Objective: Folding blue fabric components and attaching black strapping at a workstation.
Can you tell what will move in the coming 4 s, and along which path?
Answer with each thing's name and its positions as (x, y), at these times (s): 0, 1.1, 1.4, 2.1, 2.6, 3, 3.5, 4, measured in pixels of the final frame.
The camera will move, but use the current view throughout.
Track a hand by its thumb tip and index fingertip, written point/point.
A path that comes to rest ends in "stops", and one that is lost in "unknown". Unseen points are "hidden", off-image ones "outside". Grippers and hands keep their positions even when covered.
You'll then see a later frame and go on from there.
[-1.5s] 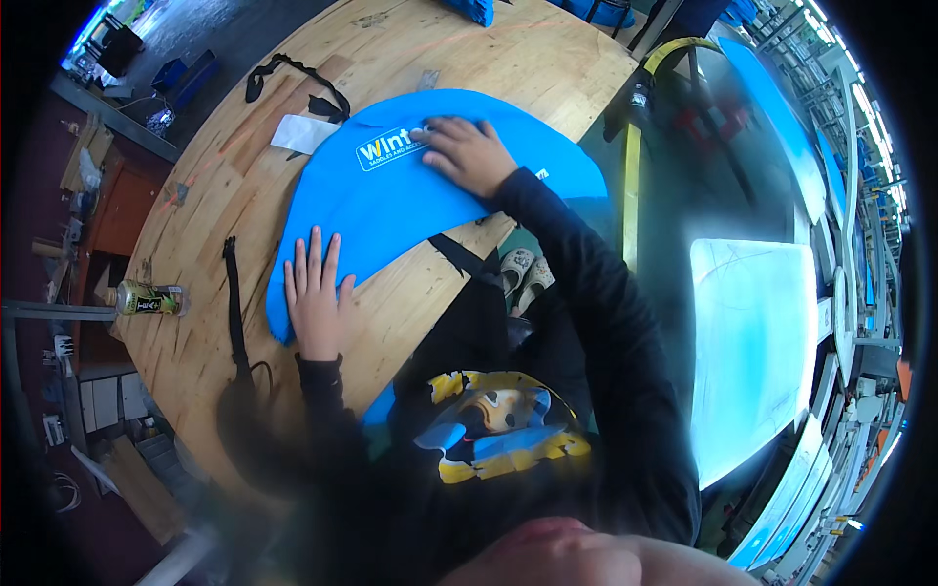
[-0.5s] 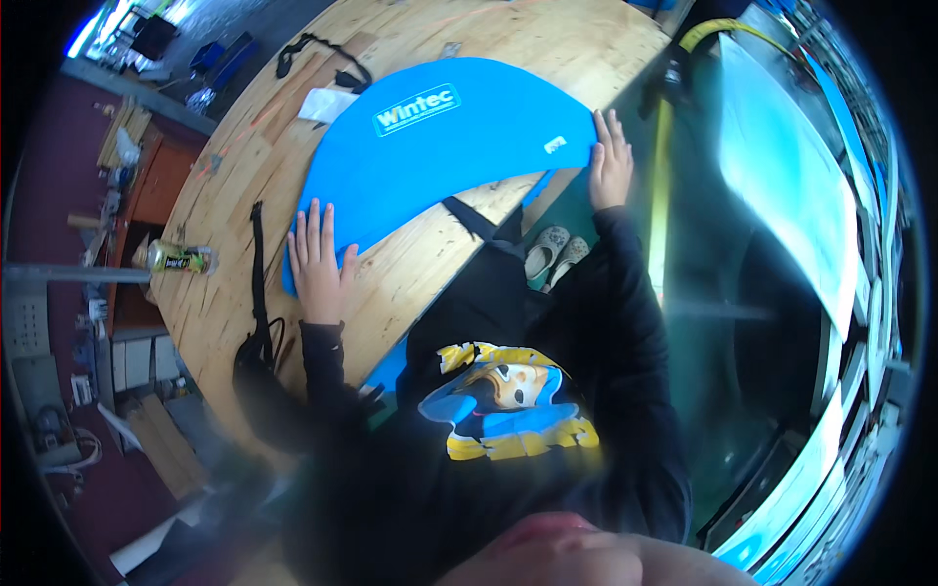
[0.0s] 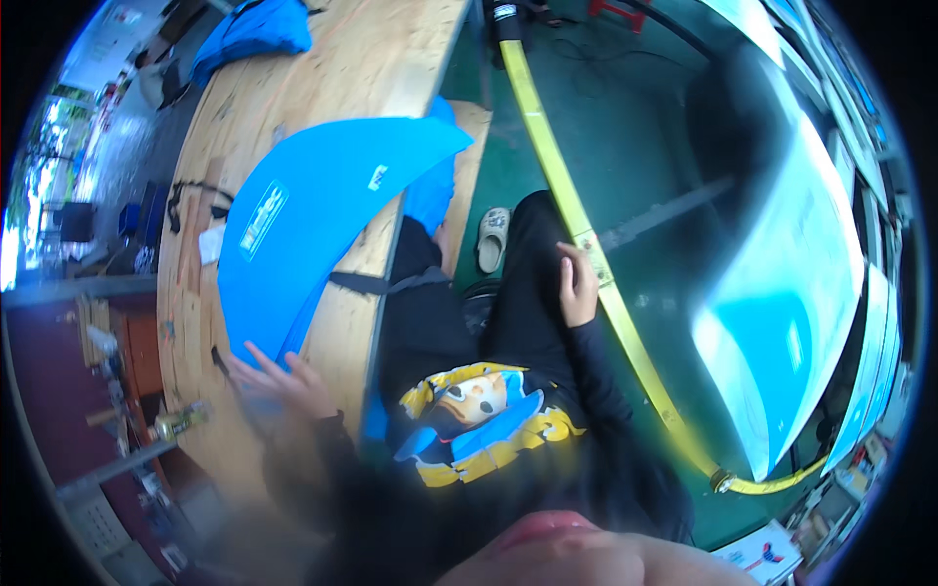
blue Wintec fabric panel: (774, 352) (744, 245) (754, 251) (328, 272) (234, 264) (259, 258) (259, 249) (267, 248)
left hand: (285, 353)/(246, 342) (660, 145)/(658, 137) (689, 225)/(695, 223) (259, 274)/(272, 245) (200, 356)/(202, 341) (200, 334)/(203, 323) (223, 365)/(230, 355) (236, 375)/(241, 371)
right hand: (567, 260)/(564, 247) (753, 352)/(758, 353) (750, 309)/(745, 307) (539, 105)/(521, 115) (339, 73)/(340, 88) (320, 82)/(323, 94) (354, 102)/(363, 110) (364, 115)/(369, 109)

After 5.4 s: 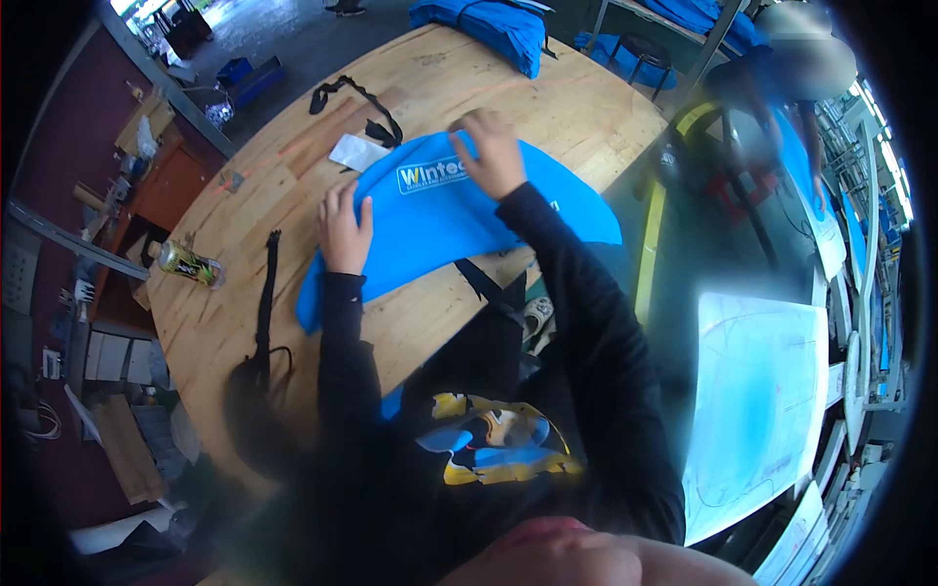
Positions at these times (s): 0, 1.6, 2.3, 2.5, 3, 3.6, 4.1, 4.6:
blue Wintec fabric panel: (437, 212) (437, 210) (451, 199) stops
blue Wintec fabric panel: outside outside outside outside outside (770, 430) (786, 434) (796, 404)
left hand: (370, 198)/(357, 186) (351, 207)/(340, 186) (357, 264)/(343, 232) (342, 281)/(325, 249) (396, 245)/(375, 206) (708, 321)/(723, 312) (717, 312)/(717, 306) (724, 346)/(723, 358)
right hand: (457, 139)/(458, 132) (406, 180)/(400, 169) (434, 182)/(430, 160) (501, 183)/(499, 155) (604, 240)/(615, 222) (696, 511)/(707, 514) (718, 492)/(722, 495) (768, 432)/(763, 422)

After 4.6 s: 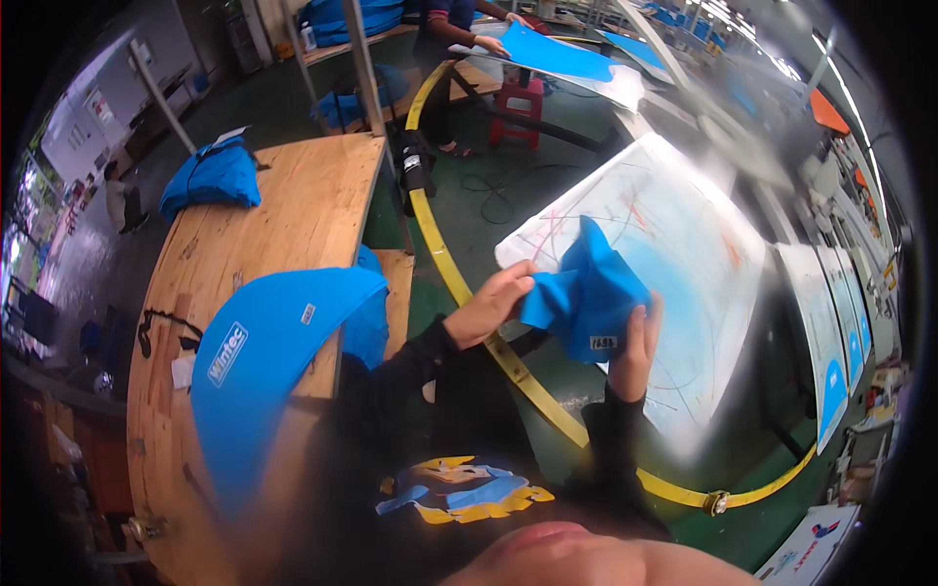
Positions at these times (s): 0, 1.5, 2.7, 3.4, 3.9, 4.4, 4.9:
blue Wintec fabric panel: (589, 293) (239, 374) (245, 369) (246, 376) (252, 382) (253, 383) (258, 368)
left hand: (529, 282)/(543, 288) (221, 491)/(228, 492) (227, 500)/(221, 499) (218, 392)/(203, 384) (225, 390)/(199, 382) (222, 390)/(200, 379) (221, 391)/(210, 381)
right hand: (644, 303)/(633, 298) (341, 262)/(349, 257) (362, 245)/(367, 241) (226, 335)/(205, 325) (226, 338)/(199, 335) (223, 346)/(217, 346) (216, 352)/(211, 345)

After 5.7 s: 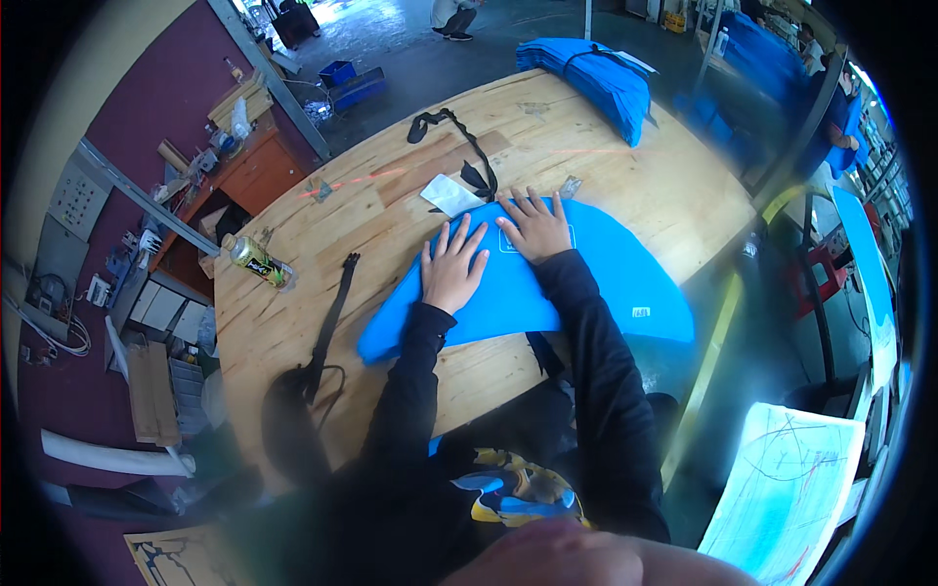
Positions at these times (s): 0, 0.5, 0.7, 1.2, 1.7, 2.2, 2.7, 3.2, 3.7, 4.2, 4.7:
blue Wintec fabric panel: hidden hidden hidden hidden outside outside (746, 530) (747, 533) (730, 522) (532, 292) (523, 287)
right hand: (499, 221)/(502, 193) (540, 214)/(538, 190) (560, 213)/(559, 191) (603, 215)/(604, 204) (651, 230)/(653, 225) (729, 461)/(739, 455) outside outside (746, 525)/(756, 525) (702, 197)/(699, 182) (679, 253)/(675, 245)

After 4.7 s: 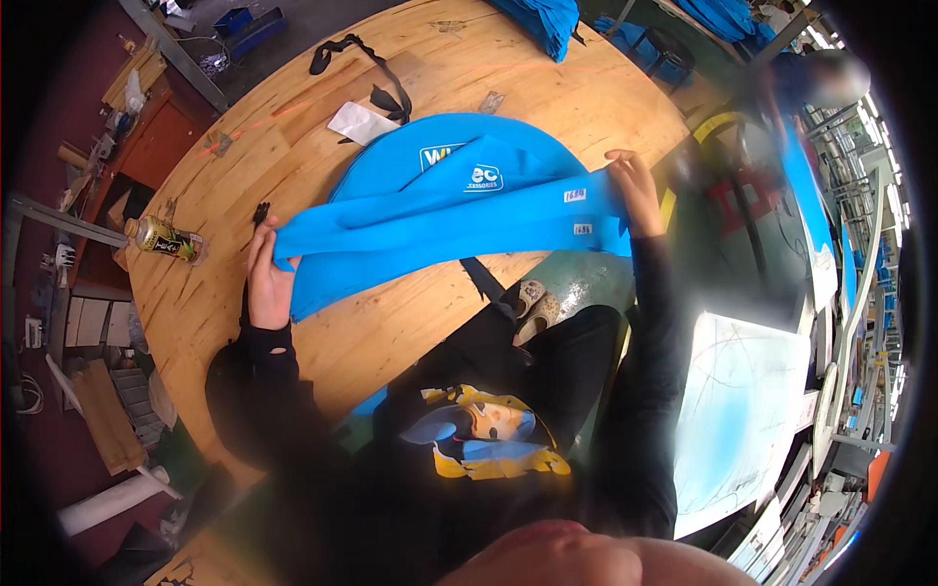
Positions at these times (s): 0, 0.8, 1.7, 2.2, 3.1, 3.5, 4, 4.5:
blue Wintec fabric panel: (454, 209) (439, 146) (465, 195) (463, 182) stops
left hand: (260, 233)/(267, 213) (258, 230)/(262, 217) (312, 269)/(306, 250) outside outside outside outside outside
right hand: (613, 162)/(608, 155) (589, 147)/(586, 133) (635, 218)/(644, 215) (565, 285)/(568, 281) (563, 305)/(578, 288) (548, 301)/(556, 294) stops

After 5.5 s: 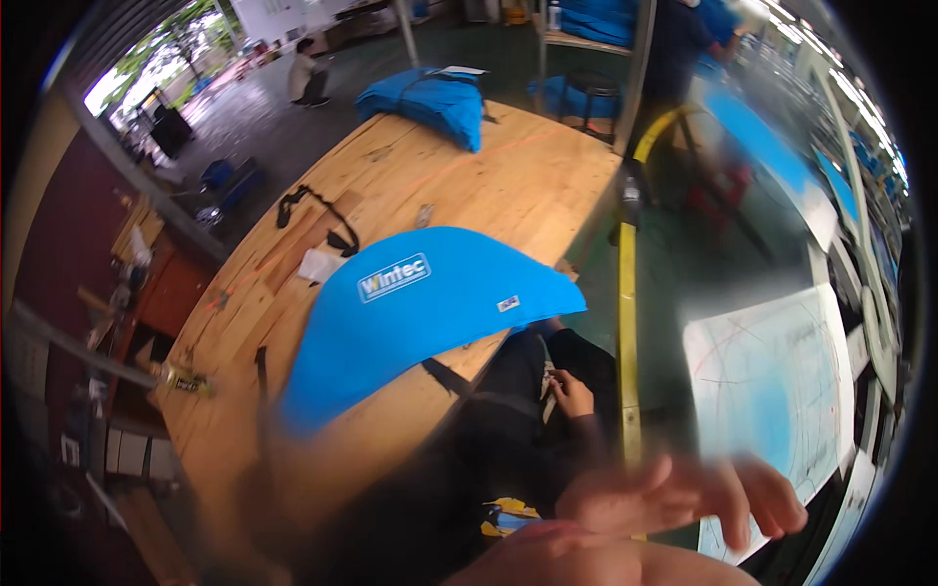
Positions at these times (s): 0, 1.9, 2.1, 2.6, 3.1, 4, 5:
blue Wintec fabric panel: hidden hidden (749, 439) (749, 439) (751, 430) (377, 270) (410, 299)
left hand: (702, 475)/(721, 558) (733, 373)/(741, 357) (706, 349)/(717, 335) (721, 345)/(722, 339) (725, 413)/(731, 407) (218, 319)/(218, 298) (273, 381)/(279, 372)
right hand: (552, 381)/(552, 372) (717, 472)/(725, 459) (732, 536)/(747, 527) (746, 517)/(750, 518) (779, 447)/(771, 429) (538, 177)/(516, 180) (541, 246)/(541, 251)

